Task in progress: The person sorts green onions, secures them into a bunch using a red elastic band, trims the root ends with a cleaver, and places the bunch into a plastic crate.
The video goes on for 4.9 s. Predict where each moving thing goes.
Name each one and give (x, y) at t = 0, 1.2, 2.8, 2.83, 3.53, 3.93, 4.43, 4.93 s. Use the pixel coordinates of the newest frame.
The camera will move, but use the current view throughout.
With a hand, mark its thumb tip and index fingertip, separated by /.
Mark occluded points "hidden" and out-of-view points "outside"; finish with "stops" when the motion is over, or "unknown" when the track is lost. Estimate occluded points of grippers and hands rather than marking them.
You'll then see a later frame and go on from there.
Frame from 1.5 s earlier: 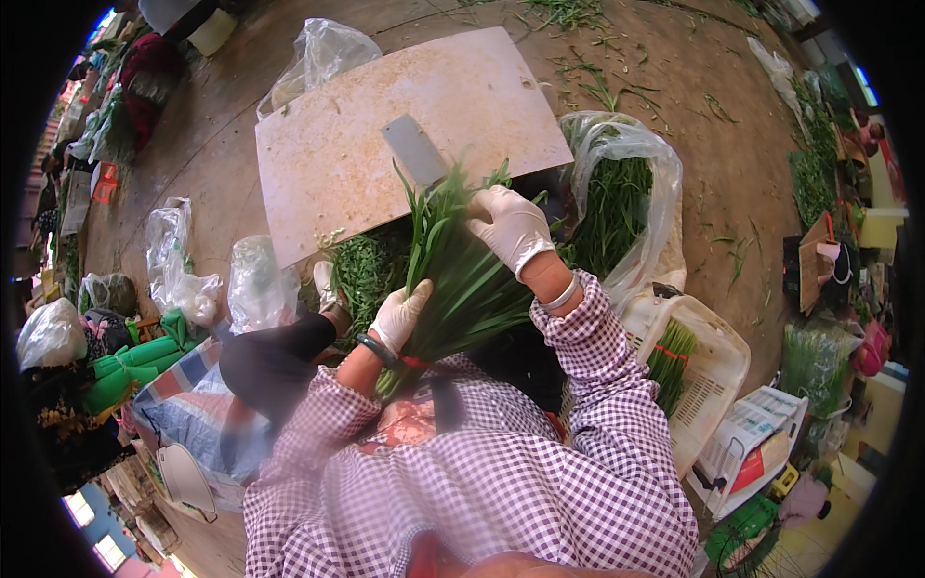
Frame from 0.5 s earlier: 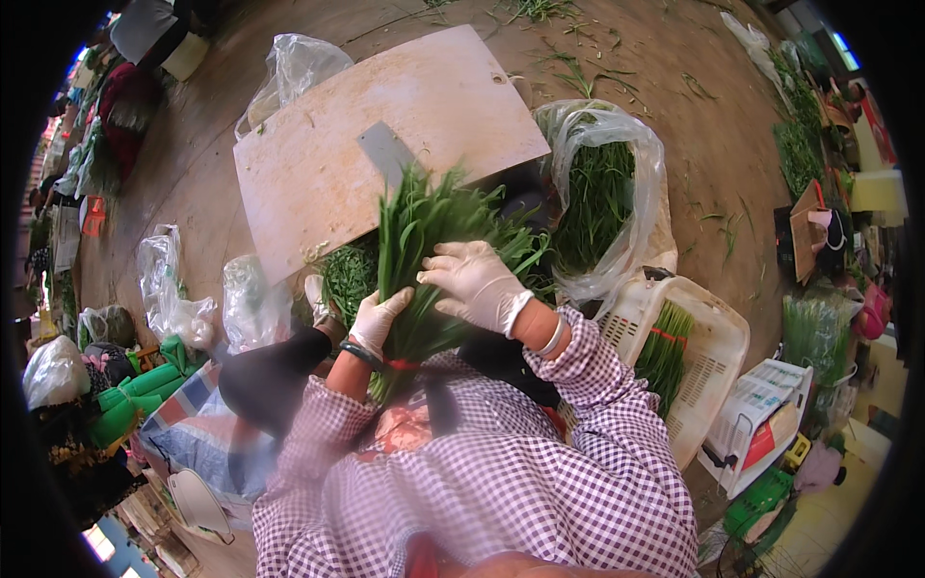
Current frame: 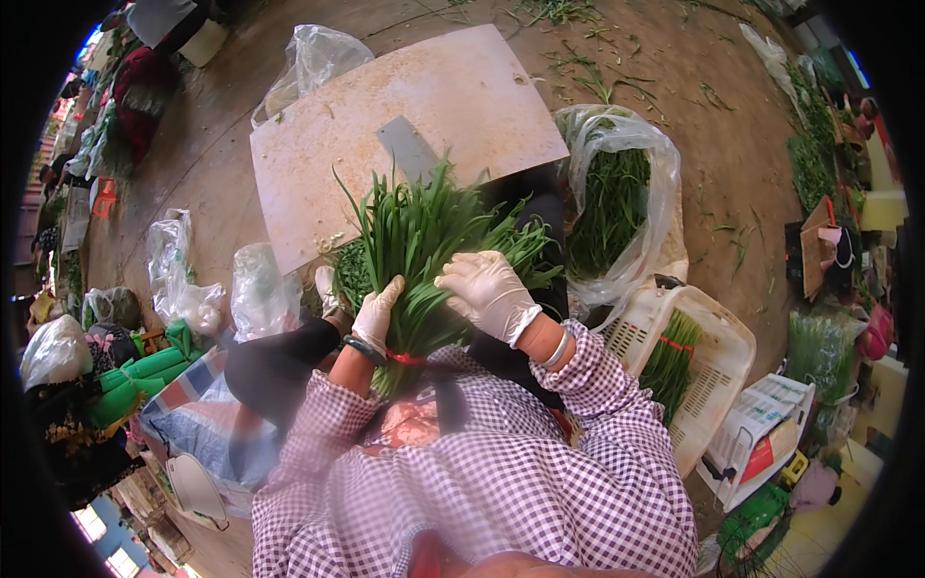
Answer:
green onion bunch with red band: (416, 275) (399, 257) (662, 406) (666, 410) (629, 442) (713, 415) (599, 406) (602, 403)
left hand: (398, 277)/(413, 284) (358, 260)/(382, 258) (552, 321)/(538, 292) (559, 345)/(550, 301) (613, 398)/(639, 376) (682, 401)/(722, 422) (592, 324)/(636, 309) (560, 323)/(589, 307)
right hand: (453, 302)/(444, 280) (487, 268)/(495, 231) (621, 405)/(666, 359) (622, 410)/(666, 362) (731, 436)/(691, 396) (674, 446)/(706, 402) (572, 443)/(598, 437) (570, 443)/(601, 432)

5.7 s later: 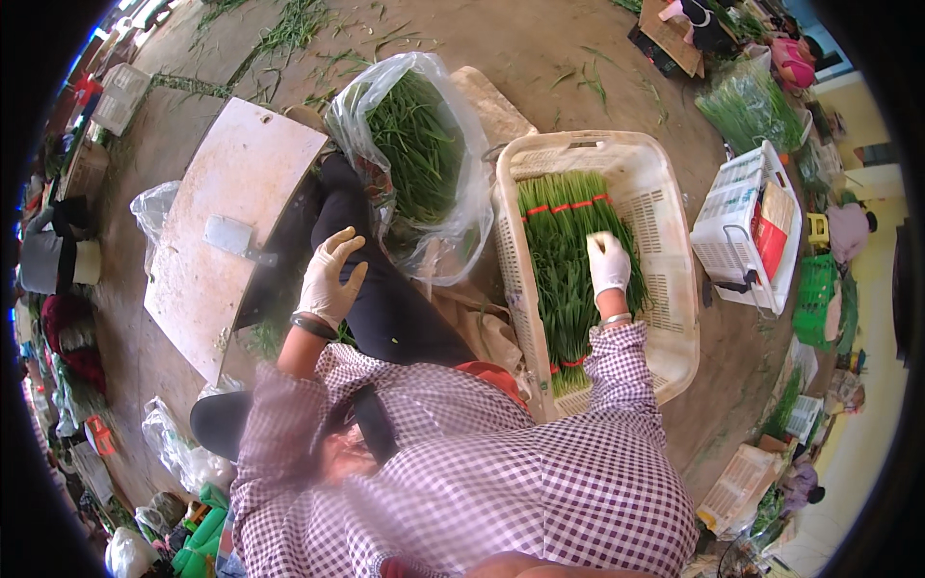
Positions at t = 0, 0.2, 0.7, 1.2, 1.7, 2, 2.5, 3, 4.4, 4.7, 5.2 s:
handful of loose green onions: hidden hidden hidden hidden hidden hidden (427, 175) (420, 169) (393, 150) (399, 151) (443, 177)
left hand: (365, 268)/(363, 240) (392, 244)/(394, 222) (419, 207)/(426, 205) (416, 223)/(417, 221) (397, 243)/(394, 233) (400, 230)/(392, 227) (410, 252)/(412, 247) (411, 200)/(410, 206) (375, 164)/(405, 174) (391, 171)/(417, 178) (446, 209)/(442, 216)
right hand: (587, 242)/(591, 243) (484, 215)/(484, 204) (425, 211)/(456, 186) (436, 212)/(458, 180) (430, 221)/(444, 199) (424, 221)/(443, 193) (437, 213)/(448, 208) (428, 200)/(431, 199) (394, 179)/(392, 178) (406, 184)/(405, 176) (451, 210)/(448, 207)

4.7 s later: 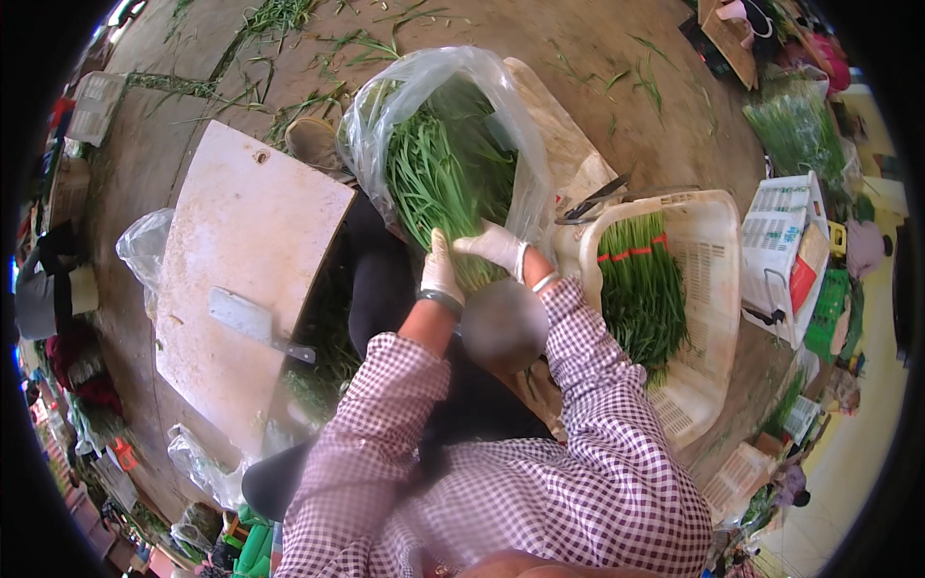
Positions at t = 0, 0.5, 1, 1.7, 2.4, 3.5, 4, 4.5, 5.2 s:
handful of loose green onions: (441, 195) (499, 237) (545, 232) (216, 351) (232, 361) (224, 369) (227, 368) (226, 363) (227, 357)
left hand: (434, 227)/(463, 228) (503, 277)/(494, 275) (537, 305)/(506, 275) (261, 386)/(255, 385) (272, 397)/(281, 389) (270, 394)/(277, 381) (269, 395)/(275, 389) (263, 399)/(274, 385) (268, 394)/(281, 382)
right hand: (454, 244)/(448, 225) (514, 290)/(507, 278) (545, 329)/(550, 283) (277, 381)/(271, 336) (276, 392)/(253, 353) (257, 404)/(235, 388) (272, 397)/(263, 395) (270, 379)/(259, 344) (266, 352)/(265, 329)

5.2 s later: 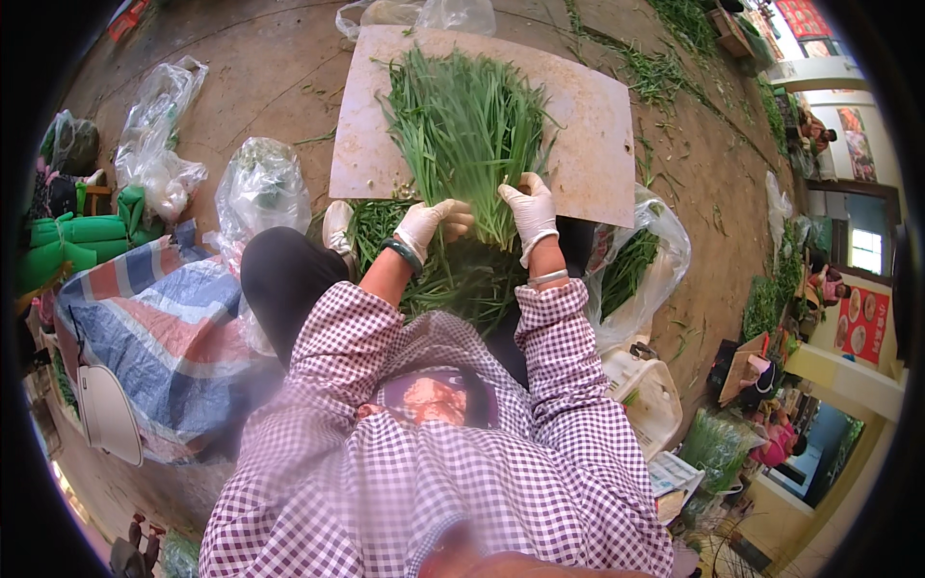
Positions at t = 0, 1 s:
right hand: (499, 187)/(510, 178) (472, 231)/(481, 238)

